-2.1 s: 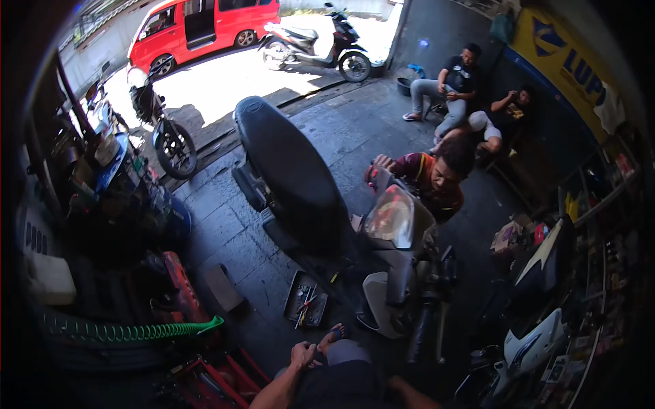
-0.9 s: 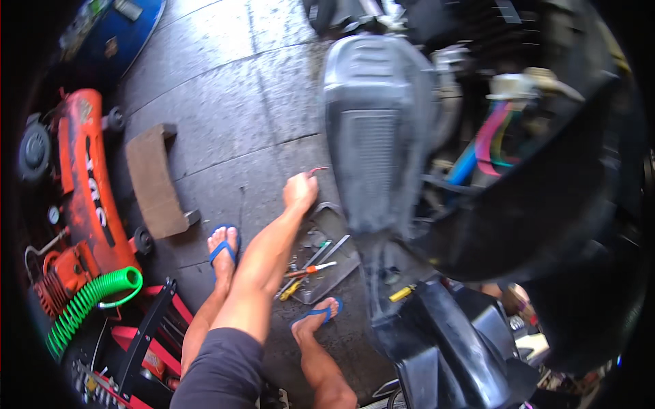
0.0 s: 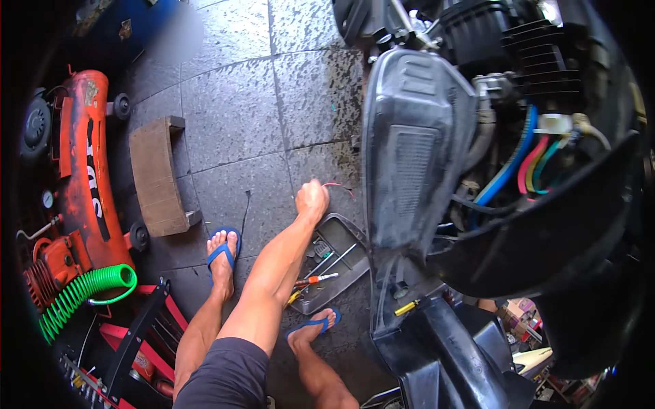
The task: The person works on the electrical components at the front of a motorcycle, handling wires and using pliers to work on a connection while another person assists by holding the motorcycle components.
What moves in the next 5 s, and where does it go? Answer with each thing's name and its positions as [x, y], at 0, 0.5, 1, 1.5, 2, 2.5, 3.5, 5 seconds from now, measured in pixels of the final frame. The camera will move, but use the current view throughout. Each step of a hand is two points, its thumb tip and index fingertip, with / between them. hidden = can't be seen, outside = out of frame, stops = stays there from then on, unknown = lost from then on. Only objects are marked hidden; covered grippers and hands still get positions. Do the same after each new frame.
left hand: [323, 188]/[316, 192] [284, 384]/[282, 393] outside unknown
right hand: [325, 312]/[334, 311] outside outside outside outside outside unknown

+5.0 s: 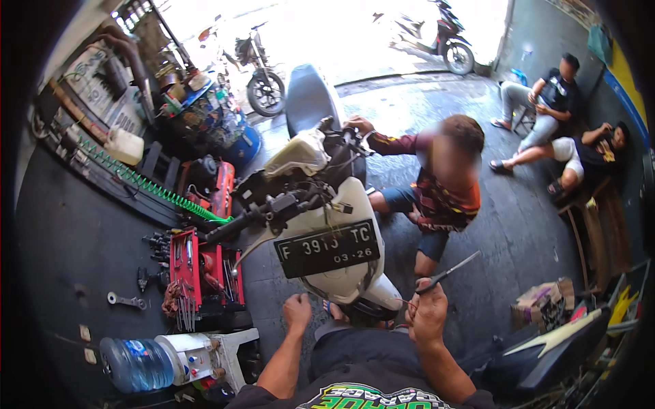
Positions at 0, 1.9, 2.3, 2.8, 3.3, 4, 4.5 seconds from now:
short red wire: [406, 305] hidden hidden [410, 325] [402, 334] [394, 350] hidden
black-handled scissors: [441, 276] [450, 287] [448, 286] [438, 305] [415, 326] [408, 337] [412, 348]
left hand: [305, 295]/[303, 299] [422, 320]/[422, 305] [417, 321]/[421, 315] [397, 301]/[404, 297] [407, 314]/[409, 310] [403, 320]/[404, 314] [404, 330]/[404, 332]
right hand: [426, 282]/[419, 287] [456, 281]/[441, 284] [453, 280]/[439, 282] [428, 318]/[426, 313] [416, 345]/[424, 335] [405, 352]/[414, 345] [406, 362]/[418, 360]

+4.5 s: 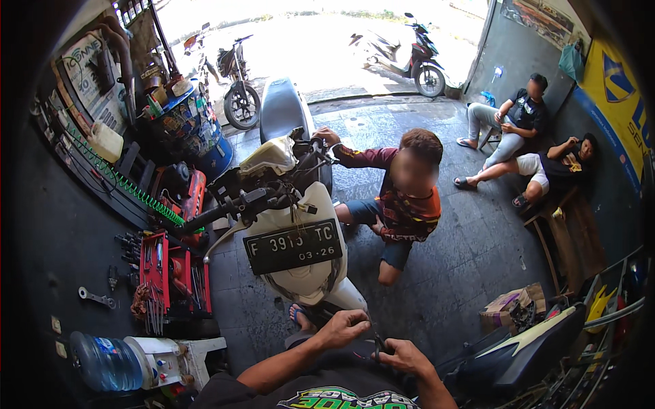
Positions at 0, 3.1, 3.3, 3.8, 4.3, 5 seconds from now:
short red wire: hidden [376, 306] [375, 296] [375, 300] [382, 301] [393, 301]
black-handled scissors: [378, 343] [393, 307] [396, 304] [397, 293] [417, 298] [405, 296]
left hand: [368, 324]/[368, 326] [366, 282]/[369, 282] [356, 271]/[360, 273] [365, 275]/[367, 278] [357, 270]/[359, 272] [390, 293]/[393, 294]
right hand: [373, 355]/[384, 355] [382, 314]/[392, 302] [382, 312]/[397, 296] [384, 296]/[398, 287] [406, 300]/[420, 290] [387, 303]/[401, 292]

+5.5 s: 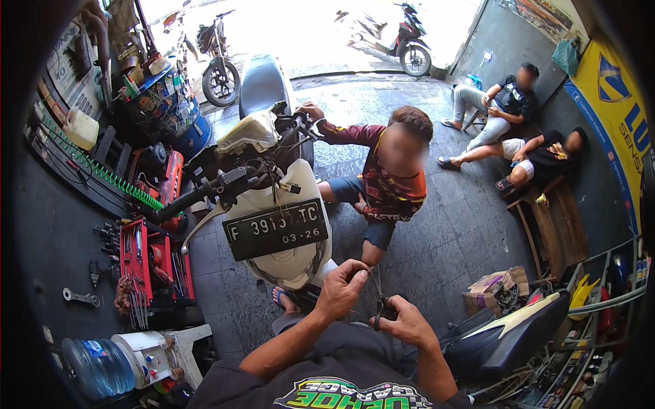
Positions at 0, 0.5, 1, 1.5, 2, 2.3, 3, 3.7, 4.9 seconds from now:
short red wire: [356, 307] [363, 290] [357, 306] [356, 305] hidden hidden hidden [281, 284] [303, 228]
black-handled scissors: [381, 301] [374, 307] [372, 315] [377, 323] [367, 310] [336, 309] hidden hidden hidden
left hand: [365, 271]/[368, 271] [365, 287]/[367, 288] [361, 301]/[363, 304] [352, 298]/[358, 295] [361, 301]/[360, 290] [326, 297]/[324, 300] [250, 299]/[251, 299] [276, 278]/[277, 271] [302, 236]/[310, 231]
right hand: [374, 321]/[384, 308] [370, 330]/[382, 319] [367, 336]/[381, 328] [370, 333]/[381, 334] [360, 316]/[366, 316] [338, 314]/[337, 307] [263, 294]/[261, 280] [278, 272]/[280, 262] [319, 238]/[314, 233]

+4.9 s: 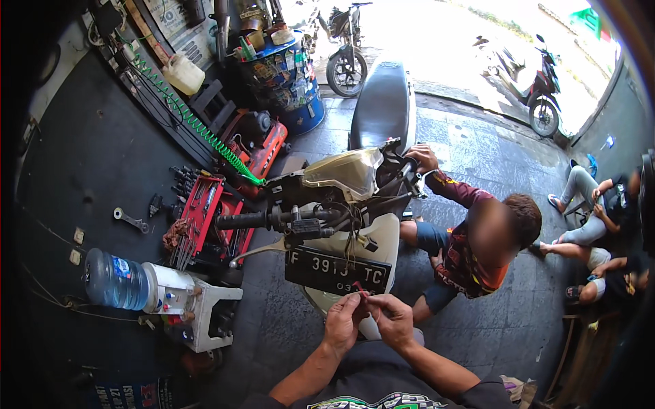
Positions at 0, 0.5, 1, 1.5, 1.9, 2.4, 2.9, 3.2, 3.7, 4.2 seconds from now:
short red wire: [359, 289] [357, 300] [331, 269] [343, 263] [350, 259] [360, 240] [363, 234] [363, 233] stops
black wiring connector: [369, 244] [369, 244] [365, 244] [362, 233] [367, 233] [373, 230] stops
left hand: [355, 296]/[365, 294] [352, 284]/[360, 283] [332, 268]/[337, 267] [343, 262]/[346, 261] [350, 259]/[353, 258] [358, 245]/[359, 241] [356, 231]/[357, 236] [354, 228]/[358, 233] stops
right hand: [369, 306]/[368, 300] [353, 315]/[352, 304] [373, 253]/[375, 243] [361, 240]/[358, 238] [368, 236]/[363, 237] [374, 231]/[368, 234] [379, 225]/[374, 230] [379, 226]/[374, 231] [378, 228]/[375, 236] [378, 228]/[377, 238]

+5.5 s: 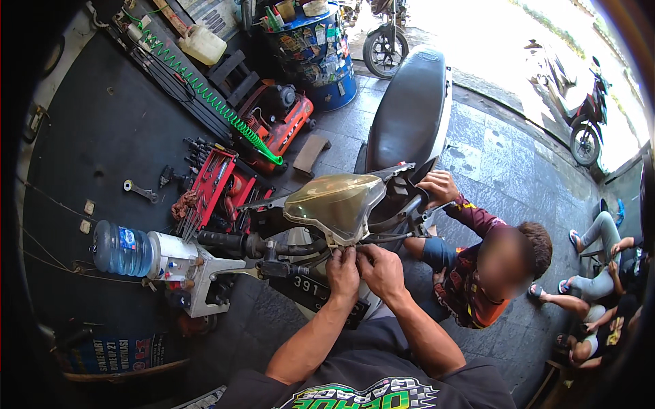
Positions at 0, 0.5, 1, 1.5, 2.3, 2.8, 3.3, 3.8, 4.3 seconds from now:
right hand: [363, 254]/[362, 249] [362, 250]/[360, 245] [362, 255]/[357, 248] [364, 254]/[357, 246] [357, 246]/[360, 245] [354, 244]/[359, 251] [356, 246]/[363, 245] [364, 253]/[360, 247] [359, 256]/[358, 249]

